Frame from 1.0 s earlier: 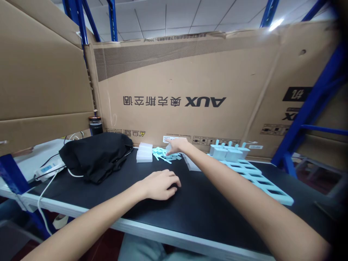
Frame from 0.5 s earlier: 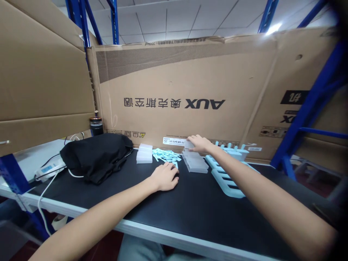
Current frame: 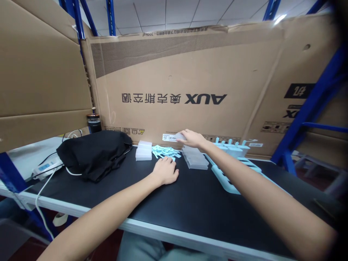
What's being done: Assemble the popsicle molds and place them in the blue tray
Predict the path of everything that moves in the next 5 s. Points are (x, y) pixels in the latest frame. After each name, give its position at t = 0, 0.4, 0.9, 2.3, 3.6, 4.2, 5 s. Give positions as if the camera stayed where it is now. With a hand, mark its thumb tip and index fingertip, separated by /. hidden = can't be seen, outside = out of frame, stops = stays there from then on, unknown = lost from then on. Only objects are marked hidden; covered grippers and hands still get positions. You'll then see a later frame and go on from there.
translucent popsicle mold: (181, 136) (190, 141) (189, 145) hidden hidden hidden hidden
translucent popsicle mold: (234, 153) (234, 153) (234, 153) (233, 154) (196, 143) (183, 140) (191, 143)
blue popsicle stick lid: (236, 147) (236, 147) (236, 147) (236, 148) (193, 135) hidden hidden
left hand: (180, 171)/(175, 167) (179, 170)/(174, 166) (179, 170)/(175, 167) (201, 168)/(200, 157) (190, 133)/(186, 135) unknown
right hand: (178, 140)/(180, 135) (189, 146)/(187, 138) (191, 149)/(187, 143) (227, 156)/(235, 159) (194, 147)/(198, 141) (179, 144)/(184, 139) (192, 148)/(190, 139)

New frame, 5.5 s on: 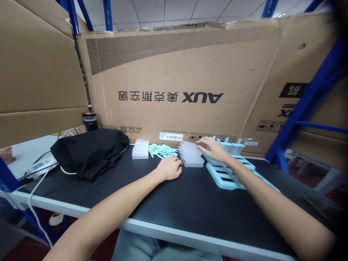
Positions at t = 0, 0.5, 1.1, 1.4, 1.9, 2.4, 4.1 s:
translucent popsicle mold: hidden (214, 149) (205, 139) (181, 140) (167, 140) (188, 146) hidden
blue popsicle stick lid: (219, 141) (217, 143) (203, 134) (174, 144) hidden hidden hidden
left hand: (182, 167)/(182, 166) (181, 167)/(181, 166) (172, 149)/(171, 150) (170, 158)/(169, 158) (172, 163)/(171, 162) (174, 163)/(172, 162) (153, 144)/(153, 145)
right hand: (200, 147)/(199, 144) (207, 151)/(217, 155) (201, 143)/(206, 138) (174, 146)/(179, 137) (165, 145)/(169, 136) (196, 157)/(195, 150) unknown

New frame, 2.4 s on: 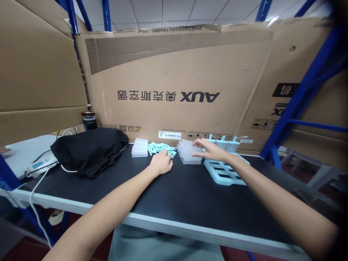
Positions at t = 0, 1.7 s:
left hand: (172, 160)/(171, 160) (152, 142)/(152, 143)

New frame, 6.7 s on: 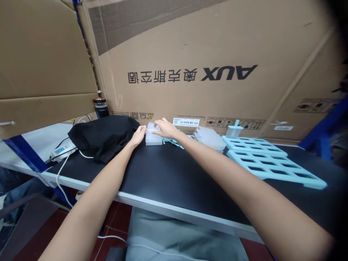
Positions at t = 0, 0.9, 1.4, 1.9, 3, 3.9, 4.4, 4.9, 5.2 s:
translucent popsicle mold: (233, 133) (233, 130) (232, 131) hidden (174, 127) (154, 127) (154, 127) hidden hidden
left hand: (145, 126)/(147, 128) (143, 126)/(144, 127) (144, 126)/(145, 128) (144, 126)/(145, 127) (149, 130)/(152, 128) (148, 128)/(151, 127) (175, 144)/(176, 140) (207, 153)/(202, 150) (196, 152)/(192, 149)
right hand: (152, 133)/(155, 129) (222, 132)/(233, 131) (223, 132)/(237, 131) unknown

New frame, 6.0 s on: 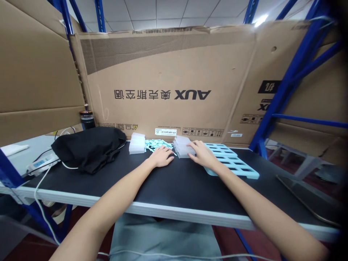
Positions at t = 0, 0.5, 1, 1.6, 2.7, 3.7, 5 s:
translucent popsicle mold: hidden (191, 145) (190, 149) (187, 152) (165, 160) (156, 158) (160, 156)
blue popsicle stick lid: hidden hidden (164, 153) (160, 158) (166, 169) (158, 150) (158, 148)
left hand: (174, 158)/(174, 155) (164, 152)/(163, 150) (166, 154)/(165, 155) (161, 162)/(161, 161) (163, 173)/(160, 161) (159, 155)/(154, 149) (162, 161)/(158, 149)
right hand: (190, 153)/(187, 147) (192, 149)/(193, 142) (190, 154)/(191, 147) (189, 157)/(188, 151) (167, 166)/(164, 158) (167, 150)/(165, 147) (166, 146)/(163, 147)

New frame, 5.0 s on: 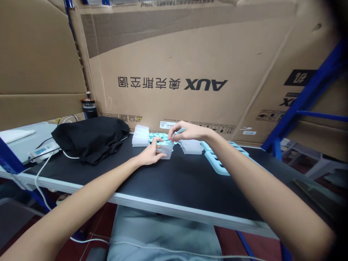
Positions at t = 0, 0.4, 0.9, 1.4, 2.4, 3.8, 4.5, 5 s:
translucent popsicle mold: (166, 152) (166, 150) (205, 125) (215, 135) hidden (212, 137) stops
blue popsicle stick lid: (165, 143) (166, 142) (208, 118) (216, 130) (214, 132) stops
left hand: (167, 156)/(164, 144) (168, 155)/(165, 143) (171, 156)/(169, 151) (167, 155)/(168, 153) (146, 137)/(144, 130) (171, 165)/(171, 151) stops
right hand: (174, 141)/(171, 142) (165, 147)/(164, 128) (199, 125)/(205, 118) (209, 135)/(216, 131) (195, 139)/(196, 136) (177, 154)/(176, 147) (174, 156)/(171, 150) (173, 156)/(170, 151)

